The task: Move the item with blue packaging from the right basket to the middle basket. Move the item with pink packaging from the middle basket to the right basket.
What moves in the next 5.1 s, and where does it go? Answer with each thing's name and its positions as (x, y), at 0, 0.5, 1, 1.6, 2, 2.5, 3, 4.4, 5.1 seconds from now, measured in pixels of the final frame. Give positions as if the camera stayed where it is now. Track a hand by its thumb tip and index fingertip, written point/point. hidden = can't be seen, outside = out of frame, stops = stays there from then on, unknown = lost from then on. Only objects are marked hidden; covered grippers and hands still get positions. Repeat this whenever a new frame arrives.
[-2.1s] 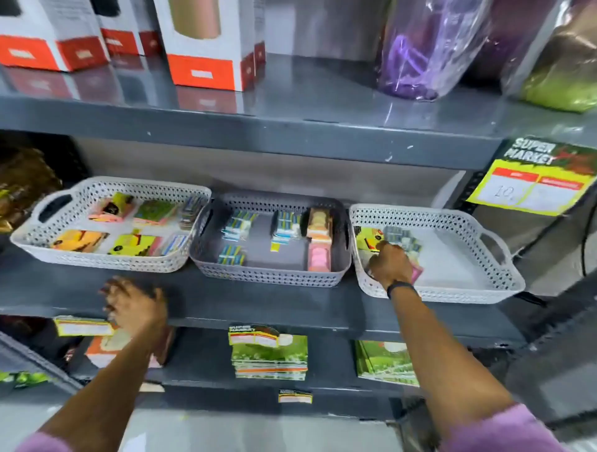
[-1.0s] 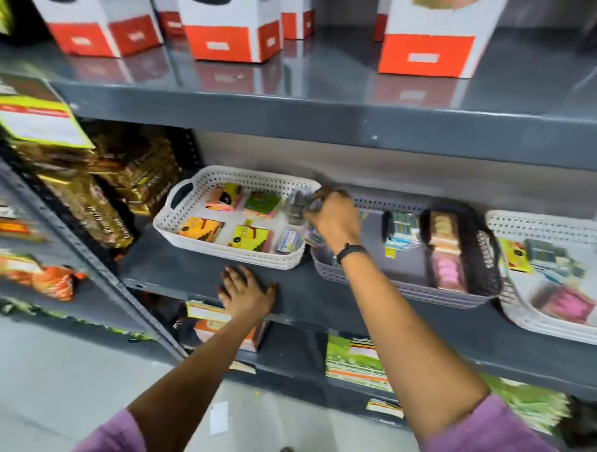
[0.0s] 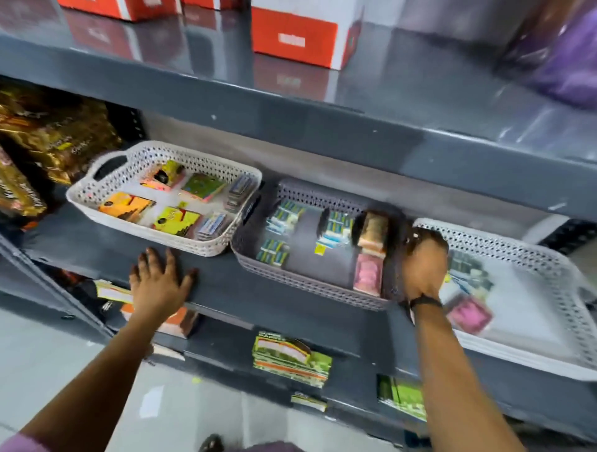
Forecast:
yellow sticky-note pack: (425, 262) (419, 261) (418, 274) (302, 217) (157, 216) (174, 219) stops
blue striped pack: (464, 265) (464, 265) (464, 265) (464, 265) (464, 265) (464, 265) (464, 265) hidden (443, 273)
left hand: (191, 271)/(167, 251) (191, 269)/(167, 248) (192, 268)/(167, 247) (185, 274)/(158, 249) (187, 276)/(163, 248) (206, 279)/(180, 253) (302, 304)/(259, 279) stops
right hand: (413, 241)/(410, 238) (410, 281)/(415, 248) (425, 283)/(423, 270) (323, 235)/(302, 211) (166, 211)/(162, 210) (228, 215)/(207, 201) (456, 292)/(458, 280) (451, 253)/(477, 248) (436, 283)/(447, 272)

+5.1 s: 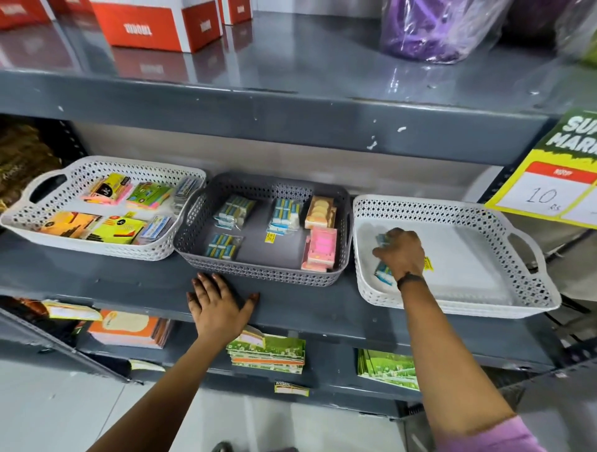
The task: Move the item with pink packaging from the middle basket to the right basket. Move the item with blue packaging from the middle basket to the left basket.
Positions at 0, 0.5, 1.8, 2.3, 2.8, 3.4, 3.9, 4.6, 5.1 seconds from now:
pink pack in clear wrap: (322, 245) (322, 245) (322, 245) (322, 245) (322, 245) (307, 242) (310, 247) stops
blue striped pack: (384, 241) (273, 238) (273, 252) (273, 252) hidden hidden hidden hidden hidden
blue striped pack: (385, 273) (385, 273) (307, 216) (271, 242) stops
left hand: (253, 292)/(211, 272) (255, 291)/(212, 271) (254, 293)/(213, 271) (197, 262)/(206, 260) (260, 246)/(258, 243) (312, 232)/(318, 240) (312, 240)/(320, 244) (117, 210)/(113, 211) (141, 200)/(119, 206)
right hand: (377, 251)/(388, 239) (251, 253)/(274, 239) (289, 224)/(311, 223) (274, 239)/(284, 239) (289, 250)/(285, 243) (317, 227)/(321, 221) (318, 228)/(321, 222) (148, 188)/(131, 188) (151, 184)/(141, 196)

